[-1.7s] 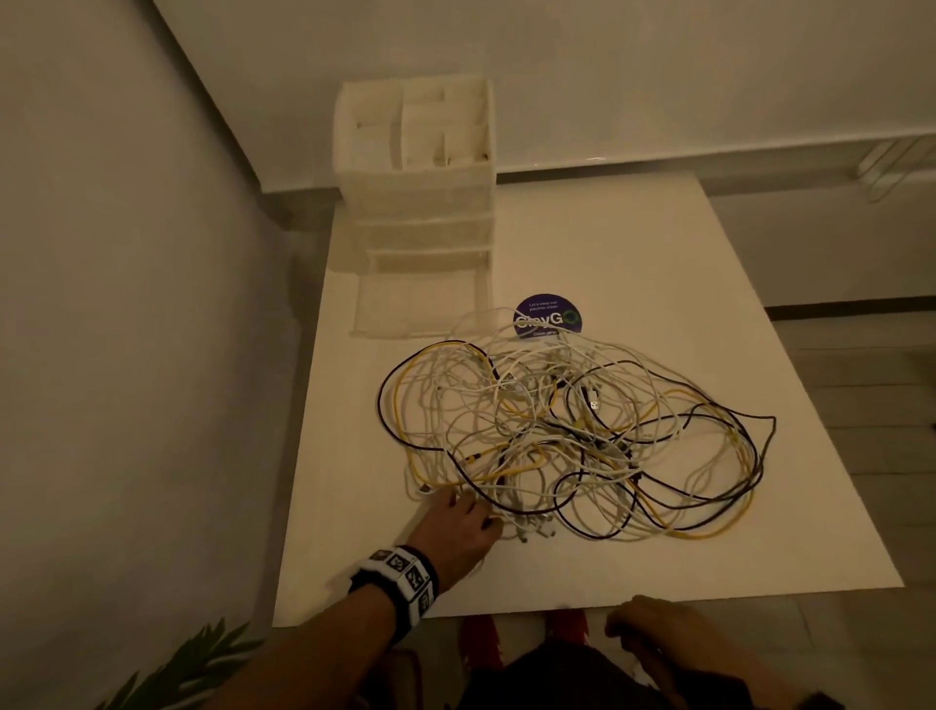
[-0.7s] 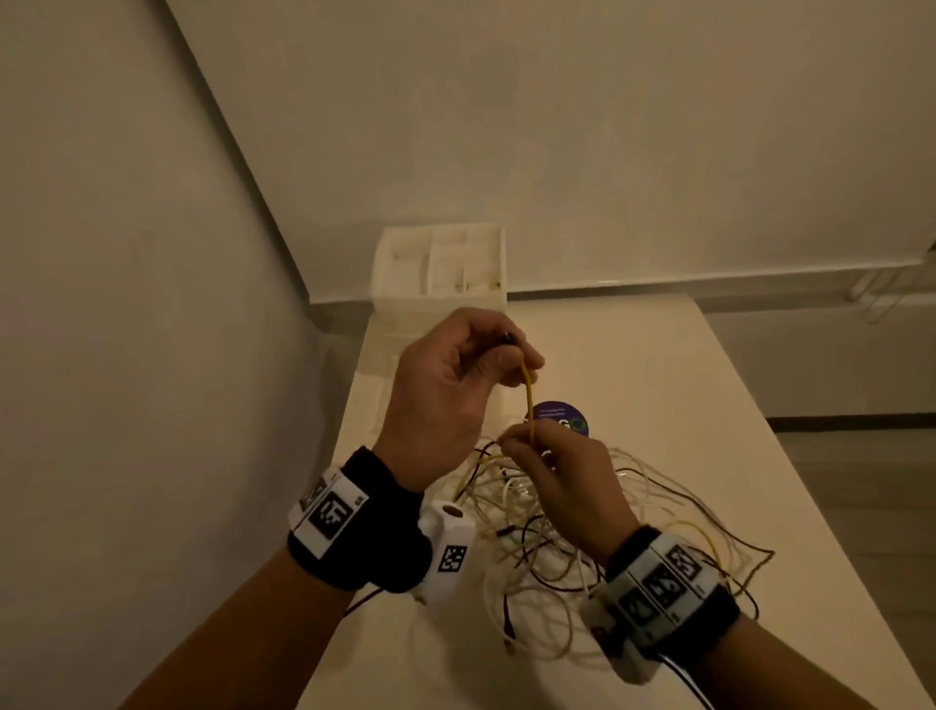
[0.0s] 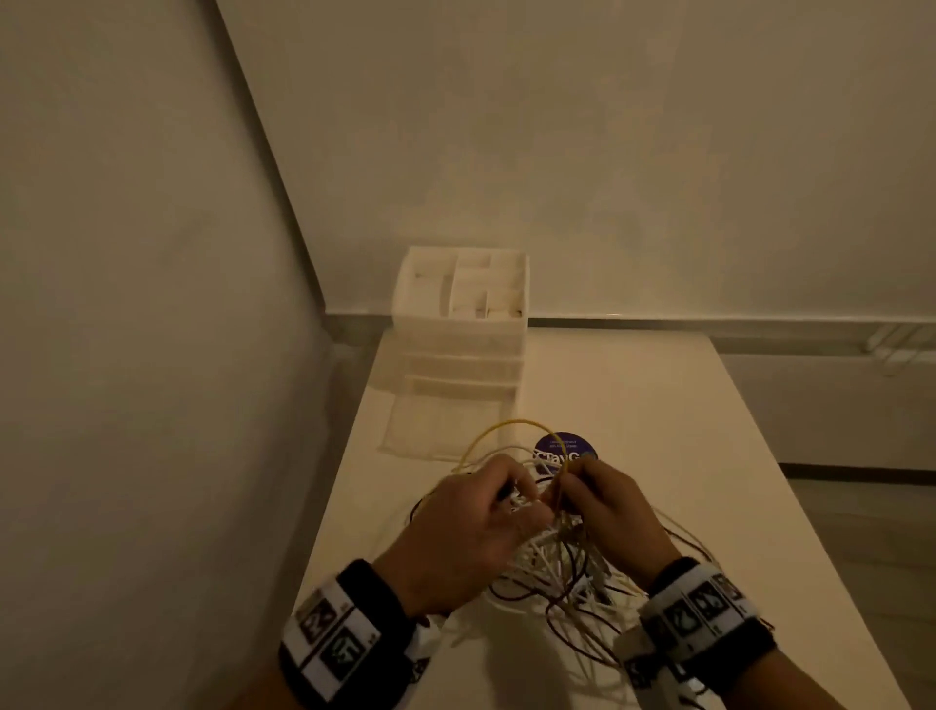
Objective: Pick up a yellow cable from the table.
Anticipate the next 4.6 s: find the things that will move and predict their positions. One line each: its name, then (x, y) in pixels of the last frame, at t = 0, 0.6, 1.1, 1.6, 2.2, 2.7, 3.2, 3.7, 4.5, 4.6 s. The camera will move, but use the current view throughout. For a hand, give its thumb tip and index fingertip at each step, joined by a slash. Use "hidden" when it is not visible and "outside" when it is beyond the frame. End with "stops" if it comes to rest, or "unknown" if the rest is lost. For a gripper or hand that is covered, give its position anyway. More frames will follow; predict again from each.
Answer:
yellow cable: (515, 422) (563, 323) (565, 365) (582, 290) (637, 478) (613, 402) hidden hidden hidden hidden
tangled pile of cables: (567, 568) (561, 512) (543, 527) (548, 539) (583, 532) (560, 563) (575, 579) stops
left hand: (551, 506)/(537, 504) (594, 371)/(597, 324) (548, 247)/(518, 254) (432, 318)/(419, 308) (633, 415)/(602, 418) (558, 362)/(532, 383) unknown
right hand: (567, 475)/(558, 491) (594, 384)/(590, 394) (577, 470)/(570, 475) (600, 481)/(585, 492) (620, 437)/(604, 449) (610, 496)/(596, 500) unknown

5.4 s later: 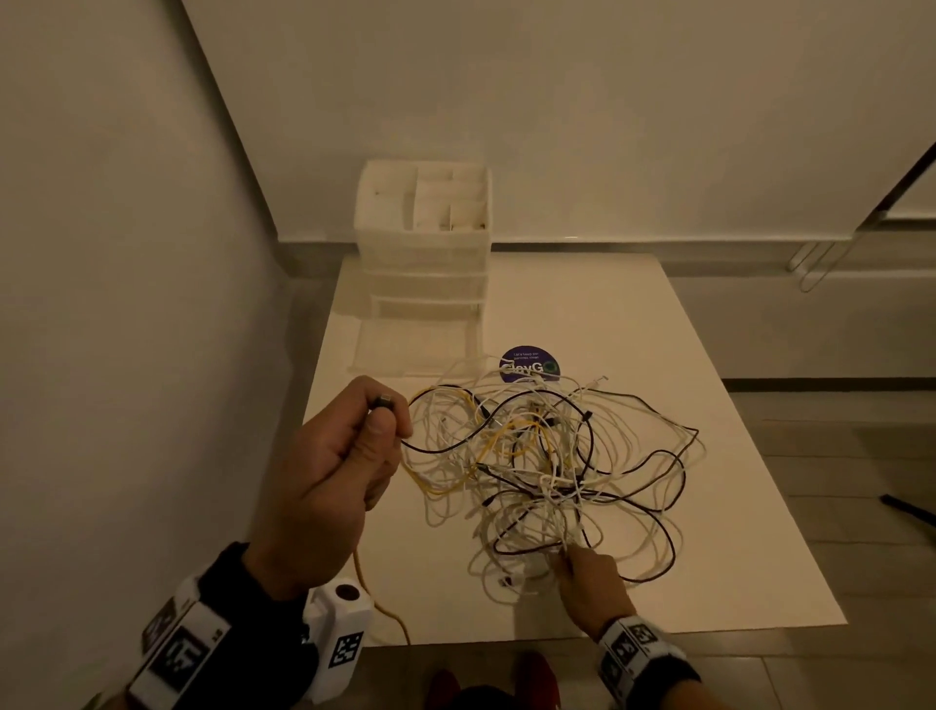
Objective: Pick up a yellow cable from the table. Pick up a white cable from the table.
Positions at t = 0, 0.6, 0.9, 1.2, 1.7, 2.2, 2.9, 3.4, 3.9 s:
yellow cable: (377, 605) (441, 561) (467, 530) (465, 506) (470, 466) (470, 446) (419, 343) (509, 310) (430, 392)
white USB cable: (562, 539) (565, 445) (552, 378) (566, 256) (527, 343) (470, 385) (485, 370) (516, 329) (451, 321)
tangled pile of cables: (544, 468) (537, 463) (549, 455) (564, 434) (553, 435) (553, 435) (530, 456) (554, 452) (542, 437)
left hand: (378, 415)/(402, 440) (482, 416)/(488, 425) (503, 385)/(519, 399) (488, 351)/(506, 361) (495, 338)/(492, 330) (454, 314)/(470, 352) (456, 360)/(441, 375) (530, 321)/(507, 338) (407, 206)/(419, 247)
right hand: (553, 560)/(557, 580) (562, 402)/(570, 426) (578, 321)/(566, 336) (645, 122)/(637, 143) (564, 391)/(500, 374) (485, 407)/(474, 415) (522, 383)/(516, 406) (521, 333)/(510, 359) (510, 423)/(513, 448)

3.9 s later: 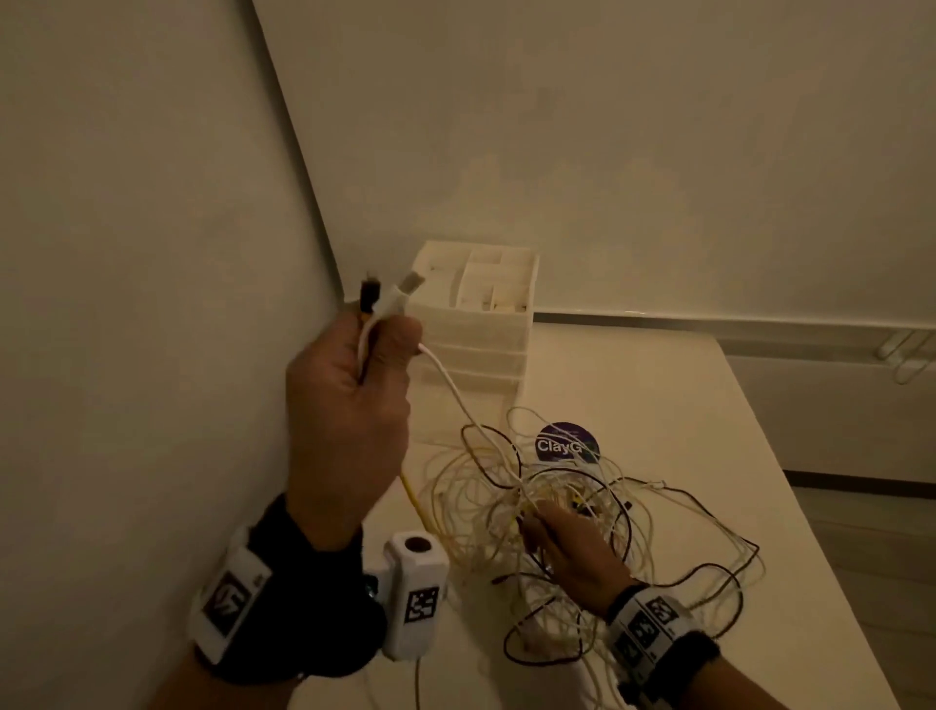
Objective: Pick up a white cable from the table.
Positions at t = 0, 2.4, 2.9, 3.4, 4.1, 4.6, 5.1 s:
yellow cable: (415, 505) hidden hidden (382, 678) (477, 587) (502, 538) (508, 561)
white USB cable: (468, 413) hidden hidden (389, 697) (486, 595) (510, 551) (511, 561)
white cable with green-tipped plug: hidden hidden (617, 660) (609, 636) (614, 457) (607, 418) (534, 415)
tangled pile of cables: (563, 534) (571, 572) (571, 572) (571, 572) (592, 552) (588, 533) (537, 570)

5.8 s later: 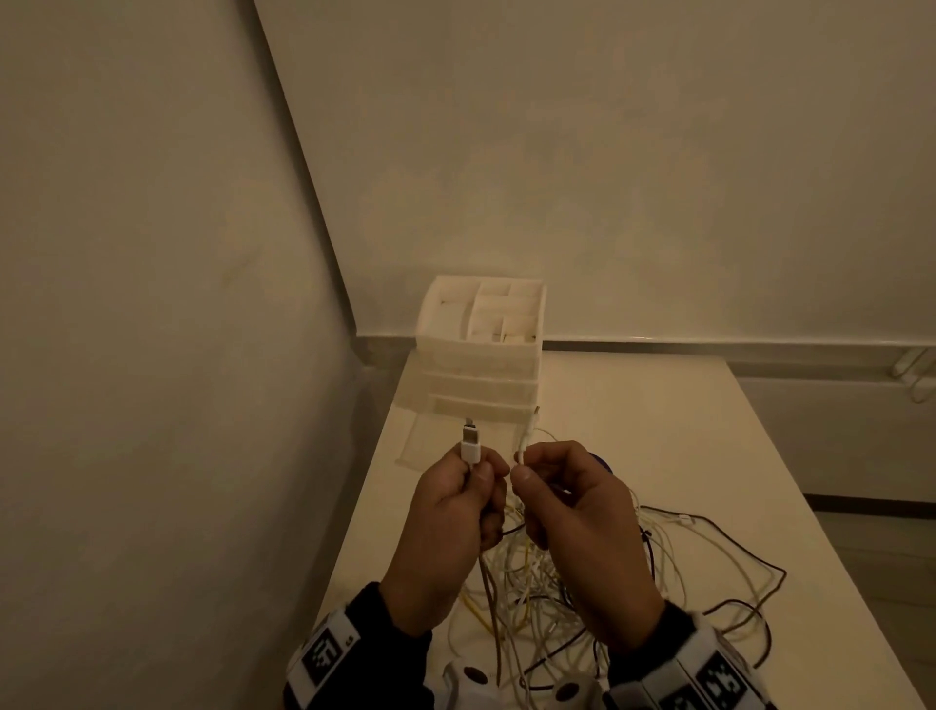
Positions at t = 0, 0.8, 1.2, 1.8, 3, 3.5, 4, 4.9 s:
yellow cable: (488, 600) (480, 572) (477, 597) (497, 685) (481, 671) (444, 593) (440, 639) outside
white USB cable: (494, 593) (490, 579) (523, 474) (535, 414) (508, 438) (452, 601) (448, 651) outside
white cable with green-tipped plug: (522, 454) (508, 529) (554, 536) (575, 481) (567, 483) (560, 415) (541, 497) outside
tangled pile of cables: (548, 600) (548, 600) (582, 584) (592, 587) (581, 591) stops
left hand: (484, 462)/(507, 477) (451, 401)/(467, 433) (564, 491)/(558, 495) (555, 411)/(563, 440) (511, 432)/(525, 456) (451, 397)/(458, 434) unknown
right hand: (518, 473)/(518, 466) (533, 558)/(522, 566) (575, 553)/(576, 581) (573, 543)/(570, 562) (581, 526)/(563, 536) (586, 569)/(567, 579) unknown

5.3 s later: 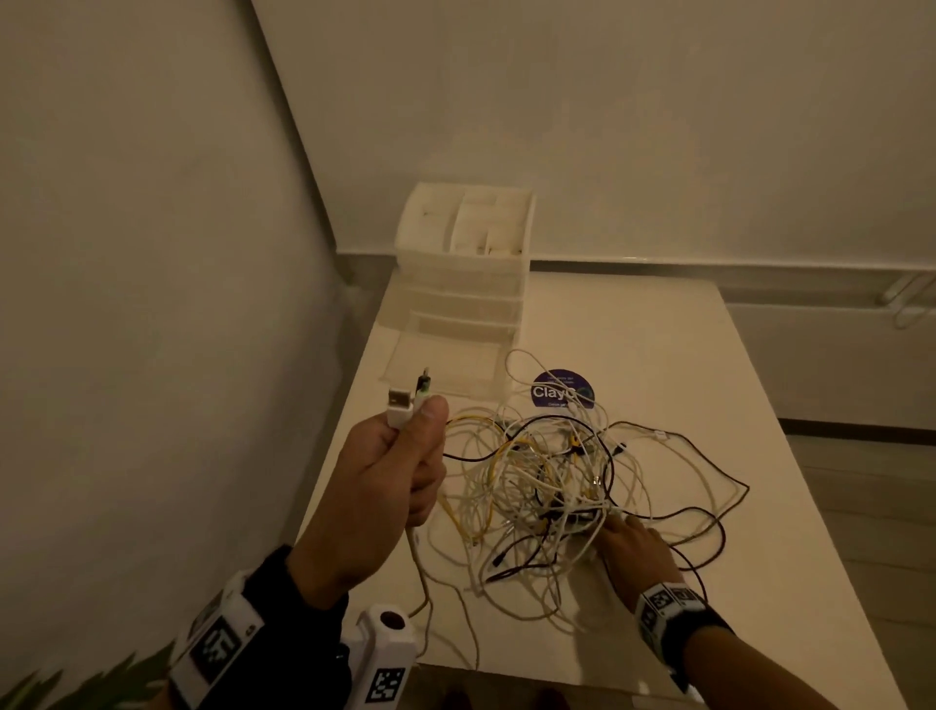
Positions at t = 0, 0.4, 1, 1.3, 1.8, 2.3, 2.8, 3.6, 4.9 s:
yellow cable: (421, 578) (480, 555) (490, 522) (474, 508) (445, 477) (397, 447) (403, 552) (447, 499) (405, 564)
white USB cable: (427, 593) (485, 568) (497, 528) (478, 512) (451, 483) (404, 453) (433, 365) (438, 479) (416, 552)
white cable with green-tipped plug: (459, 594) (504, 582) (506, 547) (484, 520) (456, 494) (414, 484) (460, 360) (465, 512) (431, 559)
white charging cable: (600, 524) (617, 515) (571, 399) (592, 280) (454, 333) (417, 408) (500, 404) (511, 382) (502, 361)
tangled pile of cables: (553, 495) (553, 495) (553, 495) (553, 495) (553, 495) (553, 495) (523, 493) (549, 497) (537, 498)
left hand: (438, 405)/(408, 472) (485, 381)/(455, 445) (493, 344)/(517, 354) (446, 315)/(483, 308) (433, 307)/(472, 307) (311, 274)/(351, 316) (478, 372)/(473, 387) (465, 301)/(467, 345) (434, 287)/(445, 288)
right hand: (599, 548)/(580, 518) (631, 509)/(635, 505) (586, 359)/(566, 339) (634, 95)/(601, 115) (455, 341)/(435, 355) (476, 470)/(453, 467) (527, 413)/(514, 428) (539, 460)/(537, 477) (526, 430)/(511, 441)

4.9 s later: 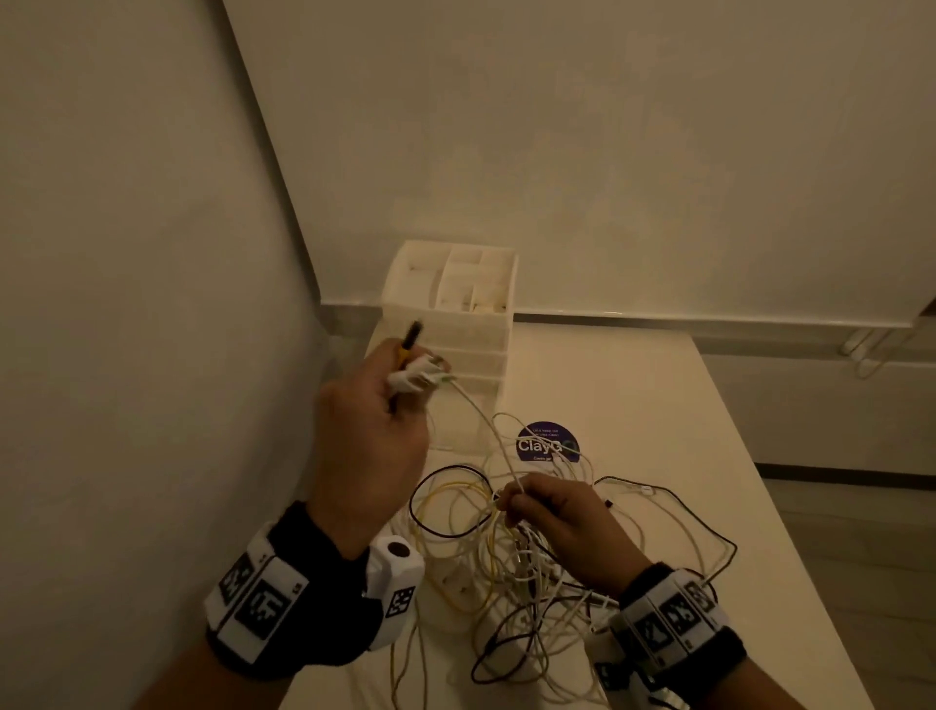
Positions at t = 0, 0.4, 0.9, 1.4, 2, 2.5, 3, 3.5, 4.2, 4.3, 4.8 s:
yellow cable: (395, 666) (356, 653) (278, 642) outside outside outside (483, 687) (492, 629) (506, 621) (496, 628) (444, 628)
white USB cable: (407, 651) (378, 592) (290, 650) outside outside outside (487, 678) (498, 627) (514, 617) (506, 625) (451, 631)
white cable with green-tipped plug: (423, 659) (392, 622) (303, 657) outside outside outside (503, 686) (514, 629) (526, 634) (519, 642) (459, 643)
white charging cable: (493, 432) (427, 418) (409, 612) (291, 701) outside outside (510, 694) (524, 637) (537, 644) (529, 650) (465, 650)
white charging cable: hidden hidden (638, 529) (638, 529) (638, 529) (638, 529) (638, 529) (620, 497) (648, 431) (658, 416) (517, 438)
tangled pile of cables: (526, 564) (536, 554) (545, 562) (545, 562) (545, 562) (545, 562) (545, 562) (545, 562) (579, 555) (584, 551) (516, 584)
left hand: (427, 364)/(438, 366) (342, 336)/(343, 366) (314, 396)/(334, 442) (340, 485)/(324, 535) (279, 524)/(256, 591) (385, 496)/(378, 548) (454, 471)/(452, 512) (439, 462)/(452, 501) (501, 426)/(501, 471) (497, 421)/(494, 468) (455, 409)/(486, 413)
right hand: (516, 497)/(501, 510) (523, 551)/(508, 565) outside outside/(532, 671) outside outside/(497, 708) (674, 531)/(656, 523) (635, 500)/(618, 490) (689, 349)/(677, 334) (725, 287)/(706, 281) (506, 451)/(479, 473)

